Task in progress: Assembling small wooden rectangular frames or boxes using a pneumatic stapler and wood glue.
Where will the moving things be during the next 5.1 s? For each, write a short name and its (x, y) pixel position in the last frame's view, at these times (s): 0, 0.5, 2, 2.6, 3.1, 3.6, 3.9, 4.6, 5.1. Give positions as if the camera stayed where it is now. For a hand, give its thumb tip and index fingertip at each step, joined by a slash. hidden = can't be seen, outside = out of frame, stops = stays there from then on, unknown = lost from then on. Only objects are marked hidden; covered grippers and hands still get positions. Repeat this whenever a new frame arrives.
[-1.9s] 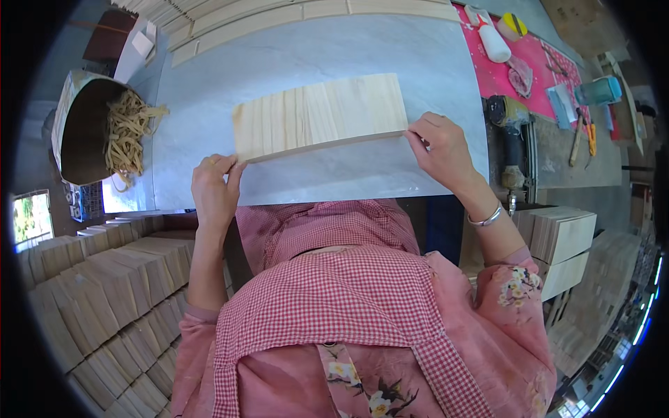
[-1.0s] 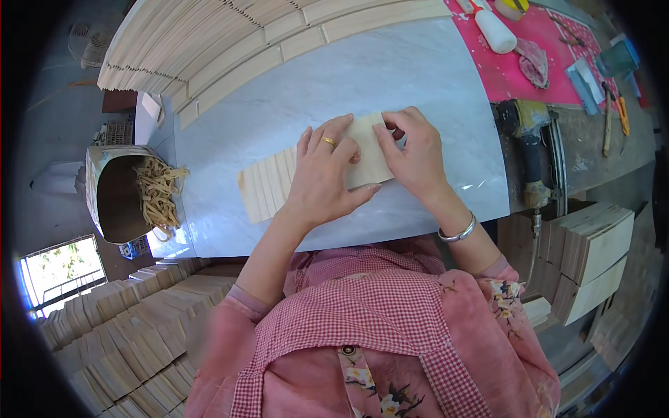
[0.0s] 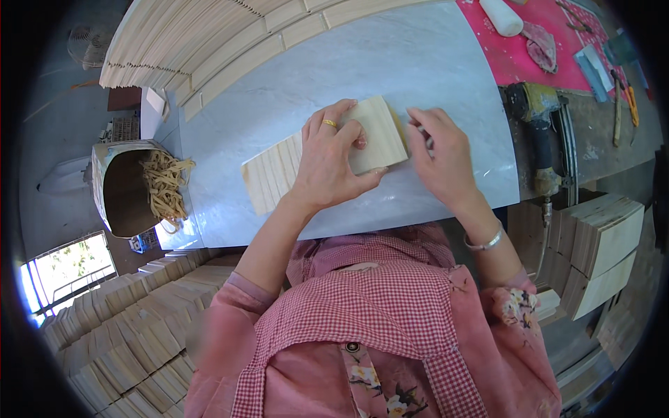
wooden box with bottom panel: (322, 155) (323, 155) (306, 156) stops
yellow pneumatic stapler: (539, 125) (539, 125) (541, 109) (472, 130) (458, 125) (433, 97) (427, 98) (403, 51) (394, 36)
left hand: (375, 172)/(356, 149) (381, 168)/(361, 150) (368, 138)/(350, 127) (372, 132)/(353, 124) (374, 132)/(363, 109) (373, 134)/(364, 109) (372, 134)/(364, 110) (380, 134)/(357, 102) (382, 134)/(358, 99)
right hand: (411, 135)/(408, 120) (414, 164)/(413, 160) (542, 137)/(557, 119) (460, 155)/(473, 142) (443, 160)/(461, 150) (412, 125)/(435, 121) (406, 126)/(429, 121) (391, 82)/(419, 78) (388, 61)/(422, 57)

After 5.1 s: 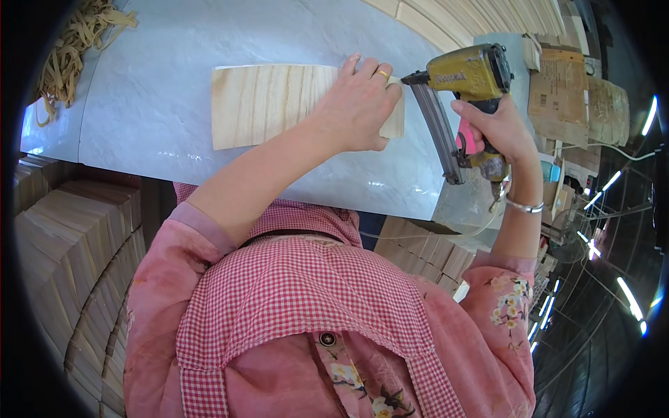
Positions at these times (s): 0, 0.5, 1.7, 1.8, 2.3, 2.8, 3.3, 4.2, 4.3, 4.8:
wooden box with bottom panel: (308, 104) (308, 101) (334, 96) (331, 97) (324, 95) (323, 94) (307, 88) (303, 100) stops
yellow pneumatic stapler: (465, 92) (471, 141) (437, 160) (437, 161) (356, 175) (355, 172) (329, 130) (324, 57) (319, 54) (326, 49)
left hand: (381, 129)/(386, 92) (238, 132)/(248, 61) (283, 124)/(291, 59) (282, 125)/(290, 59) (271, 134)/(278, 67) (276, 134)/(278, 66) (277, 136)/(269, 57) (242, 135)/(211, 86) (242, 136)/(216, 89) (240, 137)/(222, 95)
right hand: (456, 104)/(467, 116) (459, 151)/(469, 144) (419, 169)/(428, 172) (419, 170)/(428, 173) (353, 194)/(368, 165) (341, 192)/(360, 184) (335, 158)/(356, 138) (341, 94)/(367, 80) (338, 88)/(365, 76) (348, 83)/(370, 75)

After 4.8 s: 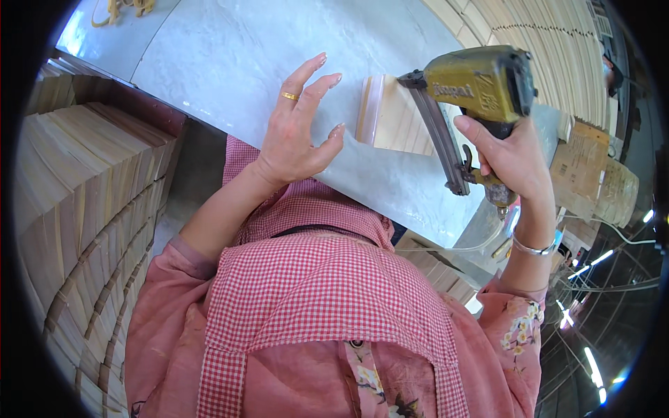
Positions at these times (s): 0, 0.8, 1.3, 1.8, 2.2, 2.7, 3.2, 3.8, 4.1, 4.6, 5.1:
wooden box with bottom panel: (411, 118) (425, 122) (424, 123) (424, 124) (447, 74) (344, 51) (346, 54) (350, 61) (353, 54) (389, 50) (412, 68)
yellow pneumatic stapler: (473, 98) (511, 139) (506, 133) (510, 140) (518, 208) (484, 210) (487, 222) stops
left hand: (335, 126)/(340, 81) (413, 143)/(429, 116) (413, 144)/(428, 116) (415, 145)/(430, 116) (431, 80)/(421, 70) (274, 82)/(273, 68) (272, 118)/(267, 98) (326, 152)/(349, 102) (328, 154)/(352, 102) (355, 131)/(353, 58) (366, 140)/(366, 69)
right hand: (462, 124)/(471, 121) (496, 152)/(501, 152) (489, 149)/(494, 151) (494, 151)/(497, 158) (503, 217)/(514, 211) (481, 216)/(494, 212) (353, 119)/(353, 115) (343, 131)/(346, 135) (345, 131)/(344, 131) (389, 154)/(414, 113) (387, 145)/(414, 107)

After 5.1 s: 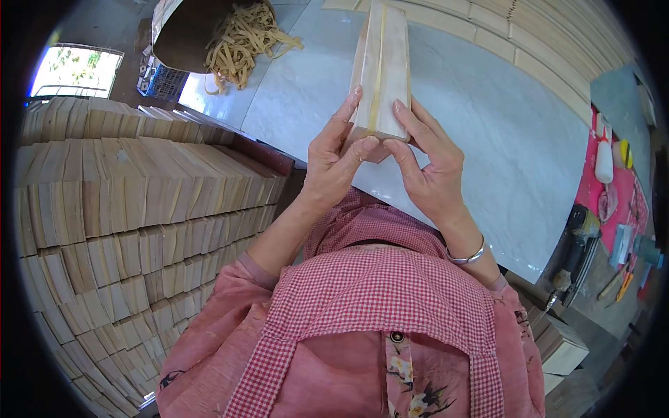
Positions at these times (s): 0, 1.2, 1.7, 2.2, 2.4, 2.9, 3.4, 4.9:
wooden box with bottom panel: (380, 78) (355, 43) (353, 41) (358, 40) (357, 40) (357, 40) (355, 44) (349, 93)
yellow pneumatic stapler: (577, 242) (580, 230) (613, 126) outside hidden hidden (605, 192) (591, 258)
left hand: (374, 144)/(359, 93) outside/(379, 1) outside outside outside outside outside (330, 143)/(316, 137)
right hand: (390, 144)/(395, 106) (575, 235)/(588, 233) (609, 157)/(617, 120) outside outside outside (592, 201)/(606, 182) (455, 176)/(461, 155)

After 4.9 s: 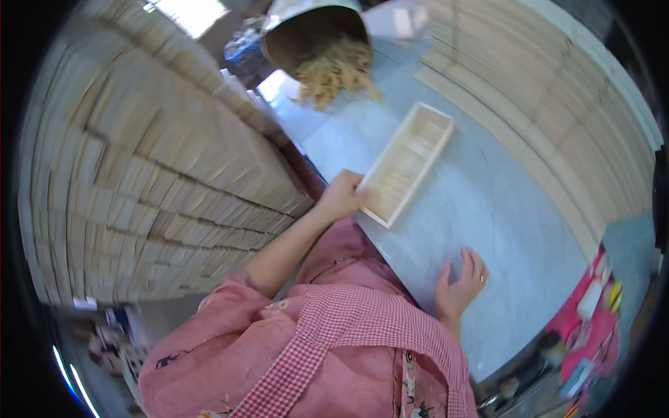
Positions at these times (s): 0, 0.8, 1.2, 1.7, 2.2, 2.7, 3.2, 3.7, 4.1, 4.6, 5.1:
grooved wooden strip folding into a frame: hidden hidden hidden hidden hidden hidden (525, 163) (502, 169) (502, 186) (485, 187) (452, 185)
right hand: (454, 271)/(467, 257) (467, 256)/(472, 247) (471, 253)/(475, 246) (471, 254)/(475, 249) (454, 268)/(458, 261) (472, 268)/(479, 259) (569, 240)/(576, 220) (563, 276)/(566, 265) (563, 268)/(568, 268) (537, 292)/(533, 273) (449, 232)/(456, 222)

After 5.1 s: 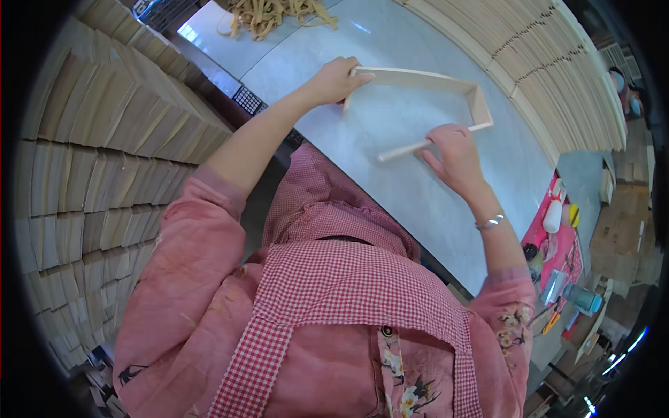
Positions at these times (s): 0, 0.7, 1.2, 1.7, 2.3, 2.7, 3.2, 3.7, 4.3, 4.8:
grooved wooden strip folding into a frame: (418, 104) (413, 113) (411, 107) (412, 110) (411, 128) (406, 136) (412, 133) (417, 134) (411, 141) (413, 137)
tan rubber band: hidden hidden hidden hidden (378, 16) (367, 80) (392, 111) (439, 136) hidden hidden
tan rubber band: hidden hidden hidden hidden (361, 38) (389, 68) stops
left hand: (366, 79)/(353, 74) (370, 80)/(359, 79) (352, 132)/(354, 75) (349, 137)/(353, 83) (354, 150)/(361, 93) (351, 151)/(359, 93) (348, 148)/(358, 94) (342, 143)/(354, 90) (326, 147)/(341, 91) (334, 128)/(347, 107)
right hand: (423, 152)/(429, 142) (394, 131)/(406, 129) (371, 130)/(388, 125) (346, 105)/(362, 96) outside (382, 72)/(385, 74) (359, 147)/(364, 142) (480, 202)/(488, 182) (473, 158)/(481, 149) (370, 136)/(378, 146)

